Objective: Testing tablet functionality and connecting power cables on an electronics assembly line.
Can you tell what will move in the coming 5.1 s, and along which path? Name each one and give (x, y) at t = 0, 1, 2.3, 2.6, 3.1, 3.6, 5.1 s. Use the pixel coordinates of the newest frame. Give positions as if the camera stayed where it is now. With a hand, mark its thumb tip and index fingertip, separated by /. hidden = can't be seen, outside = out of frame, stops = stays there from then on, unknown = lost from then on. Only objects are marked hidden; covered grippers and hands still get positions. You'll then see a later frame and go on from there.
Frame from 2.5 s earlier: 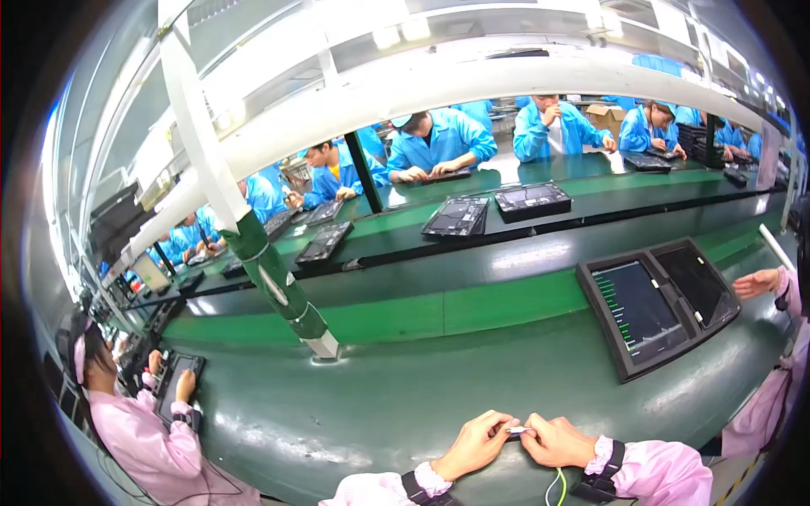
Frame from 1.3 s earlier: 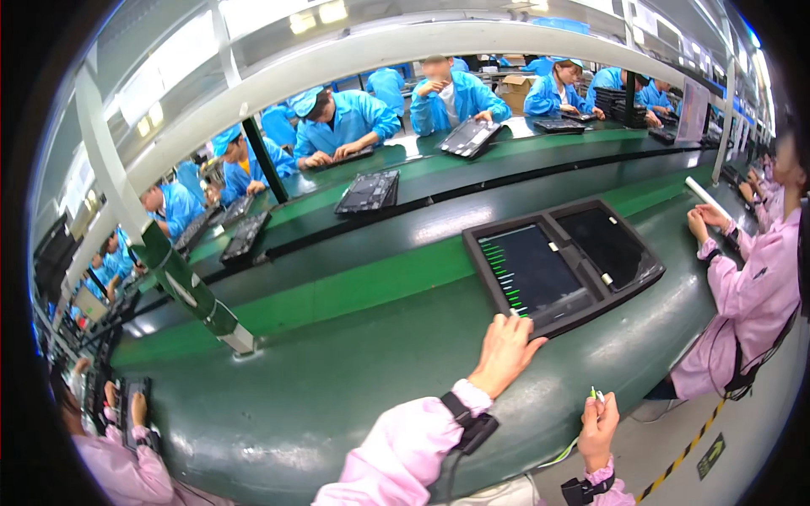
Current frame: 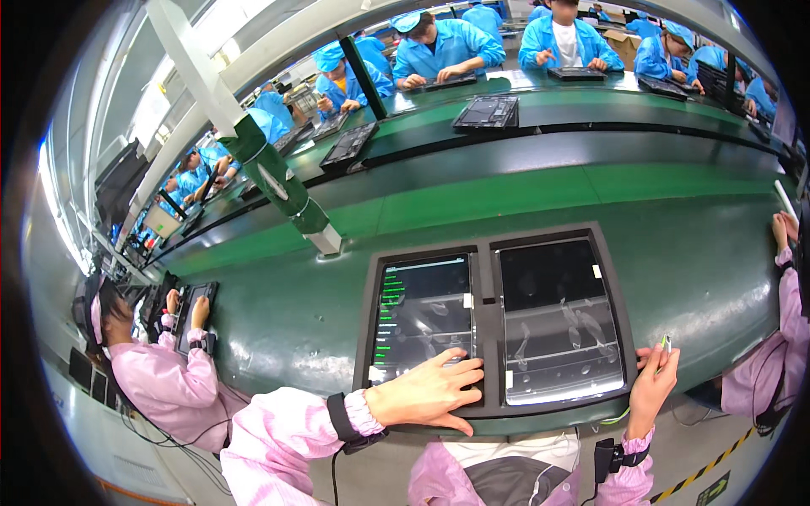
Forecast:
green cable with plug: (664, 344) (659, 344) (654, 344) (653, 345) (653, 356) (601, 416) (410, 430)
white cable with plug: (670, 344) (665, 346) (658, 348) (656, 350) (679, 359) (632, 411) (436, 443)
left hand: (470, 433)/(468, 395) (457, 440)/(462, 423) (584, 255)/(574, 250) (577, 261)/(572, 251) (558, 299)/(553, 270) (511, 423)/(519, 397) (398, 268)/(397, 259)
right hand: (660, 344)/(655, 361) (655, 344)/(651, 363) (649, 346)/(644, 363) (646, 347)/(642, 364) (659, 359)/(657, 369) (607, 416)/(617, 420) (416, 443)/(434, 455)

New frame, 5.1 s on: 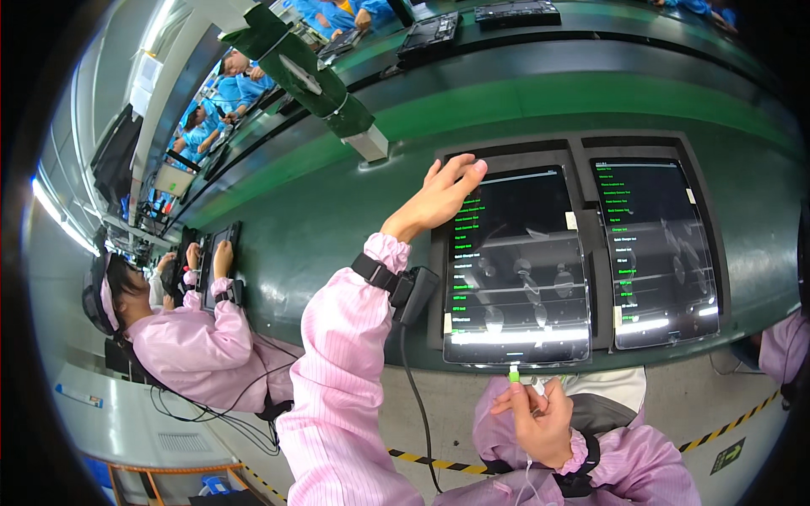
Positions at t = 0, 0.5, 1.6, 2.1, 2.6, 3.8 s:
green cable with plug: (514, 376) (519, 371) (585, 378) stops
white cable with plug: (538, 387) (537, 376) (669, 369) (651, 357) stops
left hand: (481, 164)/(468, 158) (487, 176)/(475, 162) (497, 209)/(470, 161) (630, 181)/(603, 140) (634, 200)/(600, 147) (593, 266)/(609, 188)
right hand: (511, 389)/(531, 402) (510, 382)/(527, 397) (662, 380)/(645, 391) (644, 371)/(629, 387) (655, 360)/(635, 377) (595, 467)/(583, 461)

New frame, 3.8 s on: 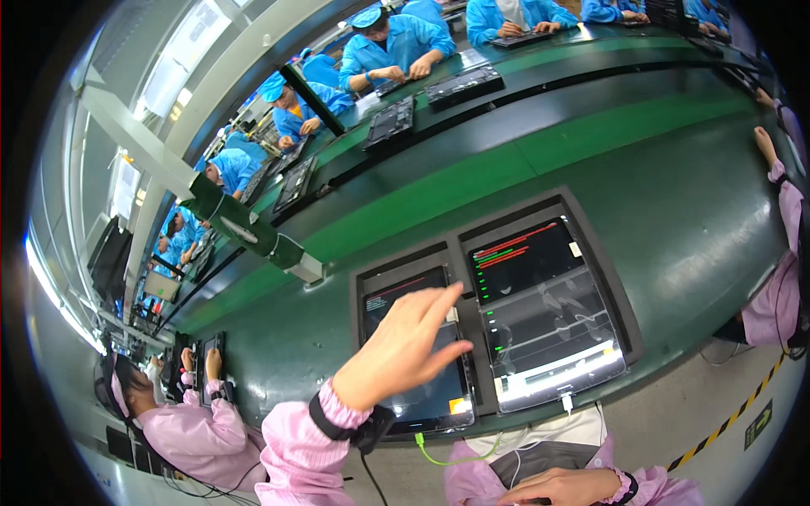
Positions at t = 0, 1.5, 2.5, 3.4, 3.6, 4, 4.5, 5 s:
green cable with plug: (420, 440) (420, 440) (420, 440) (420, 440) (420, 440) (420, 440) (416, 438) (529, 433)
white cable with plug: (567, 404) (569, 403) (569, 401) (572, 400) (567, 417) (539, 432) (418, 445) (540, 444)
left hand: (461, 350)/(457, 287) (502, 378)/(496, 332) (503, 390)/(484, 347) (514, 421)/(517, 385) (526, 411)/(537, 347) (448, 425)/(419, 346) (406, 441)/(351, 374) (417, 429)/(364, 358)
right hand: outside/(507, 504) (570, 417)/(575, 414) (566, 412)/(559, 423) (569, 408)/(560, 423) (567, 425)/(563, 443) (532, 443)/(529, 446) (427, 459)/(439, 457) (530, 453)/(557, 465)

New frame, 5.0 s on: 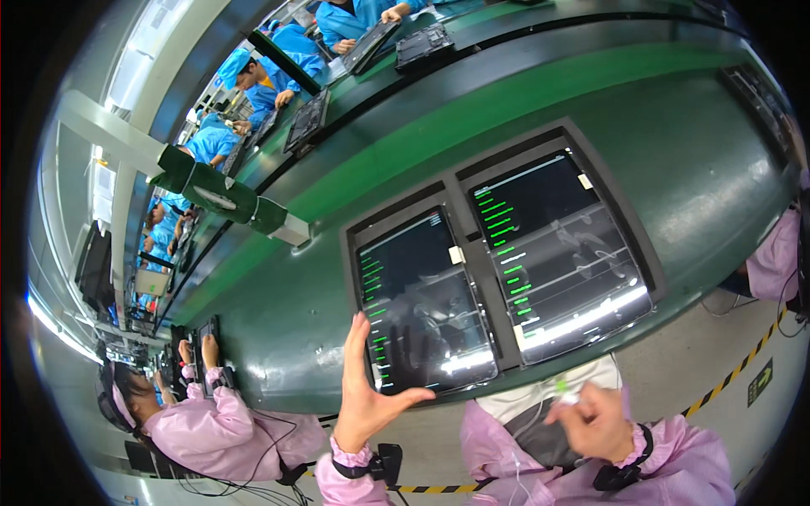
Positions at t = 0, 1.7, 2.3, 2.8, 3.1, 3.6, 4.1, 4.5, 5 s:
green cable with plug: (562, 387) (604, 345) stops
white cable with plug: (568, 398) (612, 386) (420, 409) (413, 398) (415, 398) (405, 401) stops
left hand: (431, 393)/(364, 320) (520, 234)/(475, 169) (382, 254)/(351, 225) (388, 250)/(375, 227) (397, 262)/(376, 226) (405, 299)/(376, 232) (387, 312)/(359, 253) (384, 357)/(362, 308) (412, 377)/(379, 313)
right hand: (556, 409)/(586, 420) (595, 400)/(594, 405) (450, 423)/(456, 431) (455, 414)/(457, 424) (451, 412)/(451, 425) (461, 412)/(463, 408) (513, 467)/(500, 460) (513, 435)/(505, 428) (518, 437)/(506, 426)

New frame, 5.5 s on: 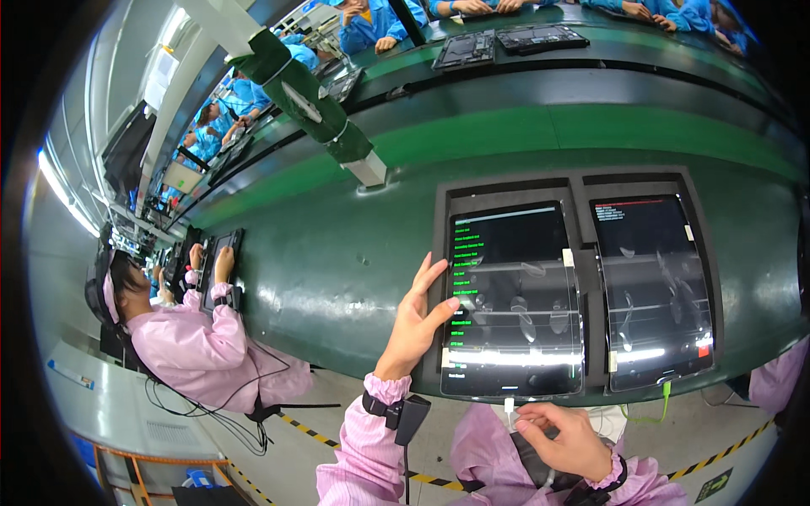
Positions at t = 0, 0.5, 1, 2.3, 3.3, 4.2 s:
green cable with plug: (667, 390) (667, 390) (667, 390) (667, 390) (667, 390) (749, 355)
white cable with plug: (509, 406) (507, 405) (507, 406) (507, 400) (693, 381) (753, 362)
left hand: (459, 304)/(445, 263) (455, 304)/(446, 263) (452, 310)/(446, 263) (462, 382)/(440, 302) (600, 387)/(623, 322) (565, 368)/(526, 311)
right hand: (520, 430)/(523, 414) (508, 420)/(509, 414) (505, 421)/(510, 417) (503, 419)/(507, 419) (683, 392)/(679, 410) (744, 357)/(734, 378)

